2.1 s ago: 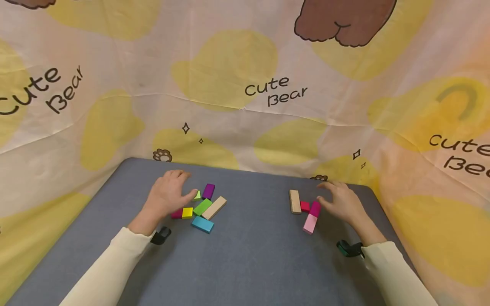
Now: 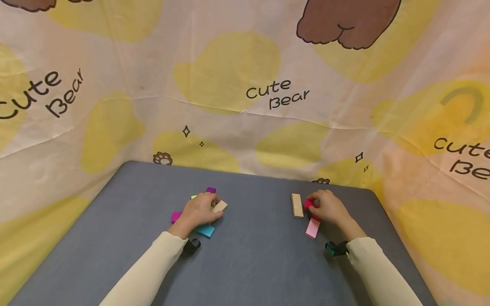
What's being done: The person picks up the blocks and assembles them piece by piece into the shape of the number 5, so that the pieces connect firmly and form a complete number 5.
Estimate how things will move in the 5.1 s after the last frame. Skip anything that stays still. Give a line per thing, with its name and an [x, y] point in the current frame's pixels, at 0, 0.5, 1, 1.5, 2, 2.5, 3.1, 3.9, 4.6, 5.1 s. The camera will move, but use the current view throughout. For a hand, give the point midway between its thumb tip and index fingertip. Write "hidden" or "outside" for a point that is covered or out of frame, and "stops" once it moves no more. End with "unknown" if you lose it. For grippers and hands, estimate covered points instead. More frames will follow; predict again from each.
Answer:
long plain wooden block: [217, 209] [217, 210] [219, 209] [231, 203] [245, 195] stops
small red block: [309, 204] [289, 197] [271, 196] [265, 198] stops
left hand: [218, 208] [218, 209] [219, 208] [232, 204] [246, 196] [250, 194] [252, 196] [254, 196] [249, 193] [239, 193]
right hand: [306, 205] [285, 198] [268, 197] [263, 198] stops

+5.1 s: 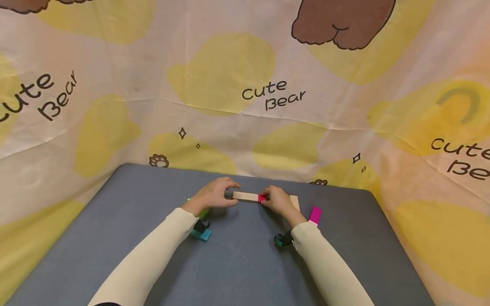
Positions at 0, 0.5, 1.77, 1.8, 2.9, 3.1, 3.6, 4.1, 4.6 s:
purple block: [205, 195] [205, 195] [206, 197] [206, 197] [220, 197] [223, 197] [227, 197] stops
left hand: [236, 195] [213, 194] [203, 197] [203, 197] [218, 197] [222, 197] [225, 197] stops

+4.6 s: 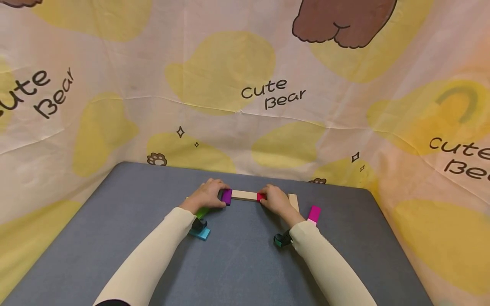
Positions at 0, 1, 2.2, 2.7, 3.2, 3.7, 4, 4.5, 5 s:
green rectangular block: [201, 213] [201, 213] [201, 211] [212, 209] [221, 211] stops
left hand: [226, 197] [209, 205] [201, 211] [212, 207] [219, 210] [219, 211] [217, 214] stops

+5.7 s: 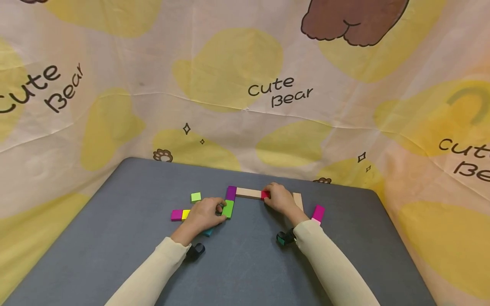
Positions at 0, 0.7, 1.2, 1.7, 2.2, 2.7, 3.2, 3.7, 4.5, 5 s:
long plain wooden block: [298, 201] [298, 201] [298, 201] [298, 201] [297, 201] [297, 201] [292, 201] [273, 207] [247, 214] [245, 215]
right hand: [262, 196] [261, 195] [279, 193] [290, 198] [291, 201] [292, 202] [288, 202] [271, 209] [247, 216] [244, 217]

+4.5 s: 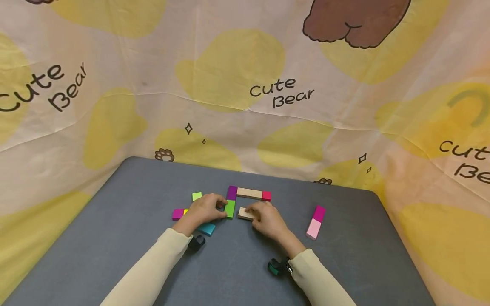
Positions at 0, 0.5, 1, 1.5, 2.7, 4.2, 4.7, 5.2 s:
right hand: [248, 216] [244, 218] [243, 218] [243, 218] [244, 216] [306, 221] [311, 227] [311, 229]

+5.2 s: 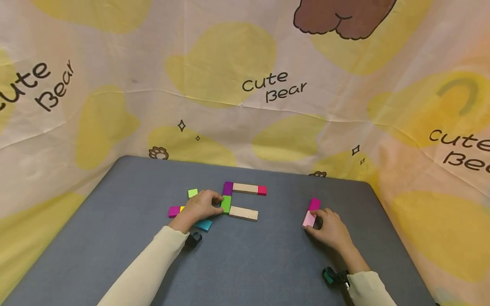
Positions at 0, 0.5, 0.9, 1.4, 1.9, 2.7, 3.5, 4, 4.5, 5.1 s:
light pink block: [309, 220] [308, 222] [306, 222] [287, 222] [268, 222] [262, 223] stops
right hand: [306, 221] [305, 223] [304, 224] [284, 223] [264, 224] [258, 224] [258, 224] [257, 225] [257, 223] [273, 210]

